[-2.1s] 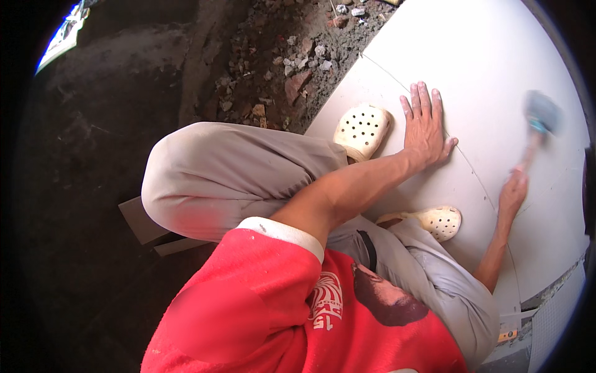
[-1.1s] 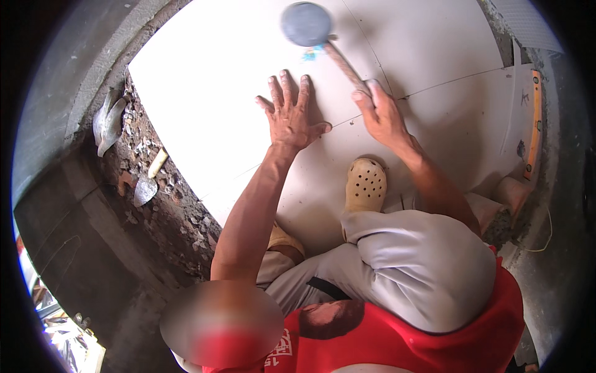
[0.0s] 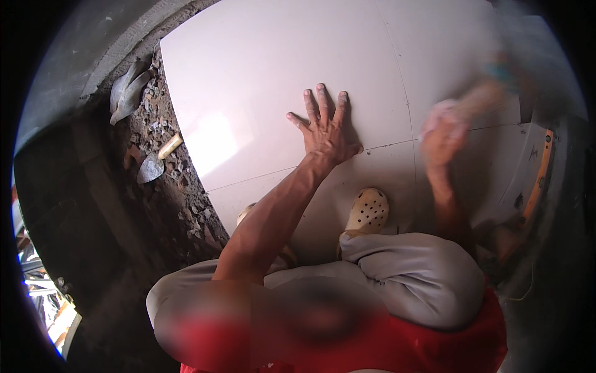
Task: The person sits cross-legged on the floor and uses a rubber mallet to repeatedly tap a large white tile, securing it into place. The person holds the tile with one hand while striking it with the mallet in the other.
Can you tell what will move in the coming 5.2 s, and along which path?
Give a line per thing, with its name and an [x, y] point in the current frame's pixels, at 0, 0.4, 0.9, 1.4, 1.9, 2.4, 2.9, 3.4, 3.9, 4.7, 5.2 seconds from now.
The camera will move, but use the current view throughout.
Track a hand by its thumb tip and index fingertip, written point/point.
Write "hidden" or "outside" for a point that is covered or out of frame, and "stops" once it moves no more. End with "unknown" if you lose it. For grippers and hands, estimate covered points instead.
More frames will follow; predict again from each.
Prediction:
rubber mallet with wooden handle: [498, 79] [515, 78] [440, 122] [394, 103] [370, 101] [360, 84] [364, 97] [363, 96] [367, 84] [366, 85] [364, 89]
left hand: [355, 150]/[342, 94] [353, 143]/[342, 93] [358, 146]/[345, 93] [359, 147]/[343, 92] [352, 148]/[336, 92] [349, 150]/[329, 91] stops
right hand: [431, 109]/[428, 108] [447, 123]/[439, 128] [422, 160]/[420, 162] [398, 143]/[404, 141] [380, 146]/[388, 142] [375, 147]/[382, 146] [380, 143]/[386, 144] [374, 146]/[382, 146] [379, 139]/[386, 140] [381, 138]/[389, 133] [377, 138]/[385, 135]

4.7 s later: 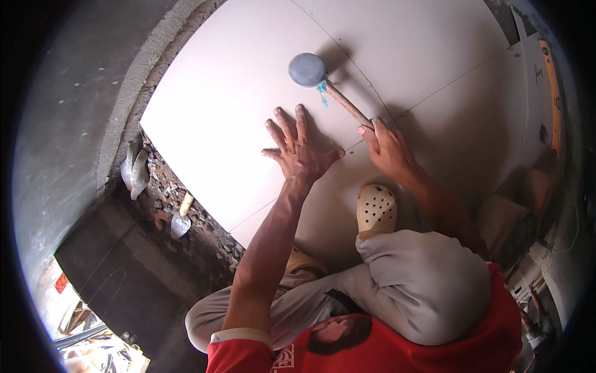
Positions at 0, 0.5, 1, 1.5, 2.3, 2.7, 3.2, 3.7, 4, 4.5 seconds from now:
rubber mallet with wooden handle: [326, 86] [329, 89] [331, 95] [326, 94] [347, 91] [368, 90] [388, 89] [387, 83] [377, 78] [327, 51]
left hand: [338, 152]/[296, 106] [339, 153]/[296, 106] [334, 154]/[297, 108] [334, 154]/[297, 108] [298, 148]/[258, 119] [211, 124]/[179, 129] [202, 107]/[171, 108] [226, 102]/[188, 99] [264, 103]/[221, 91] [261, 106]/[218, 94]
right hand: [361, 132]/[371, 122] [361, 132]/[370, 125] [362, 140]/[372, 140] [359, 139]/[367, 135] [367, 139]/[367, 132] [383, 134]/[392, 127] [399, 130]/[406, 126] [399, 127]/[409, 122] [389, 121]/[398, 112] [355, 94]/[358, 85]

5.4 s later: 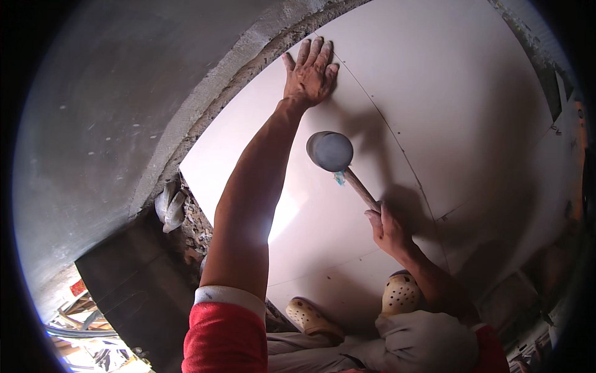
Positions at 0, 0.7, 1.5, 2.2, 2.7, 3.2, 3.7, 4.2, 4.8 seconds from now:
rubber mallet with wooden handle: [346, 172] [346, 152] [326, 132] [332, 179] [358, 166] [333, 174] [320, 132] [340, 153] [361, 155]
left hand: [335, 68]/[328, 43] [312, 135]/[297, 106] [293, 198]/[263, 181] [326, 263]/[287, 222] [333, 258]/[297, 220] [340, 251]/[301, 229] [341, 250]/[300, 233] [344, 255]/[301, 231] [265, 295]/[258, 280]
right hand: [369, 214]/[377, 206] [370, 202]/[377, 200] [339, 185]/[343, 189] [345, 227]/[355, 228] [371, 216]/[378, 212] [377, 205]/[390, 187] [356, 174]/[365, 180] [372, 200]/[383, 186] [391, 203]/[405, 180]

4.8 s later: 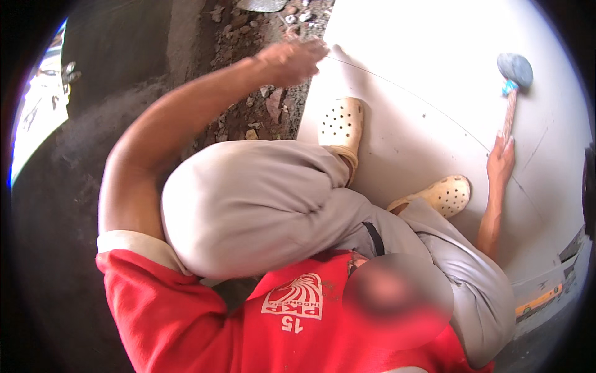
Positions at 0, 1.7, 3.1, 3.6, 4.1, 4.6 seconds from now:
rubber mallet with wooden handle: [512, 90] [470, 67] [461, 53] hidden [455, 45] [456, 51]
left hand: [322, 70]/[326, 51] [373, 98]/[367, 71] [374, 95]/[365, 67] [370, 93]/[363, 67] [368, 91]/[360, 64] [371, 96]/[363, 68]
right hand: [498, 134]/[507, 136] [481, 112]/[491, 110] [471, 103]/[481, 106] [496, 94]/[499, 88] [469, 89]/[478, 96] [464, 96]/[473, 98]

